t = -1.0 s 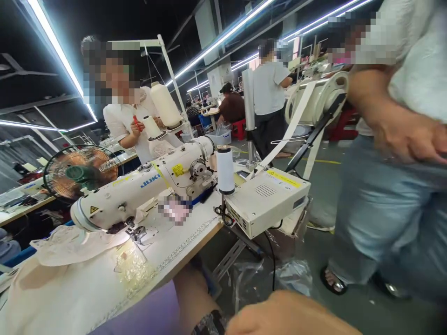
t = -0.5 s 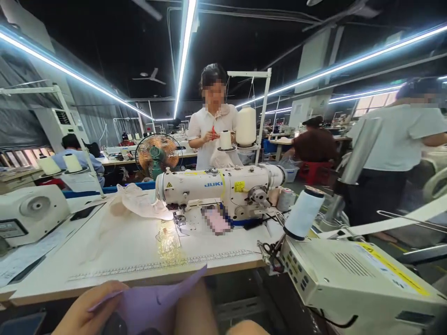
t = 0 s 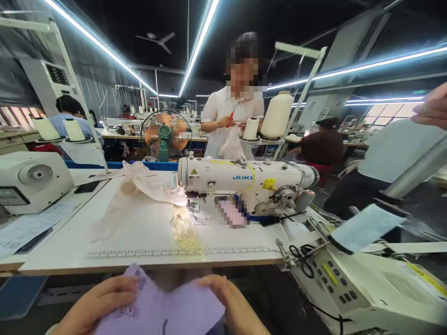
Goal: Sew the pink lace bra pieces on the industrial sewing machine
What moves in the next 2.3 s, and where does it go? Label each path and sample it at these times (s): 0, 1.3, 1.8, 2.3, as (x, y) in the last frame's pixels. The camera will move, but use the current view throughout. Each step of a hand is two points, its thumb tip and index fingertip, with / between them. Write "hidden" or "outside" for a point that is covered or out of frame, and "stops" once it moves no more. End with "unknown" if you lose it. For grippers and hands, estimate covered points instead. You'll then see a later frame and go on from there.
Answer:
purple paper sheet: (164, 309) hidden hidden (187, 244)
right hand: (221, 274)/(200, 279) (179, 235)/(185, 233) (217, 239)/(219, 242) (216, 245)/(219, 249)

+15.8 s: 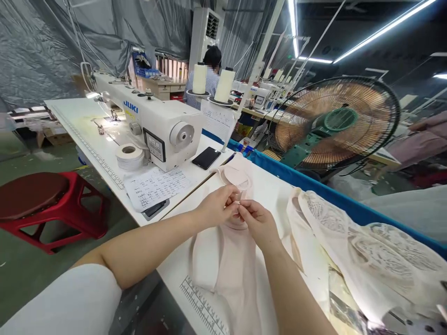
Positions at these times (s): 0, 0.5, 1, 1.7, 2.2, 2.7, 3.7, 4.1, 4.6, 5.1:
pale pink bra piece: (236, 240) (238, 241) (238, 242) (238, 242) (238, 231) (236, 229) (238, 242) stops
left hand: (236, 206)/(239, 196) (238, 208)/(239, 209) (239, 209)/(241, 209) (235, 210)/(236, 212) (225, 195)/(225, 194) (232, 158)/(232, 160) (252, 195)/(258, 186) (267, 193)/(275, 183) (274, 191)/(265, 193) (277, 191)/(263, 194)
right hand: (238, 206)/(235, 206) (241, 209)/(239, 209) (241, 208)/(240, 211) (239, 210)/(238, 210) (252, 223)/(257, 229) (250, 229)/(253, 230) (271, 196)/(268, 196) (268, 197)/(265, 202) (269, 197)/(266, 200) (271, 198)/(269, 205)

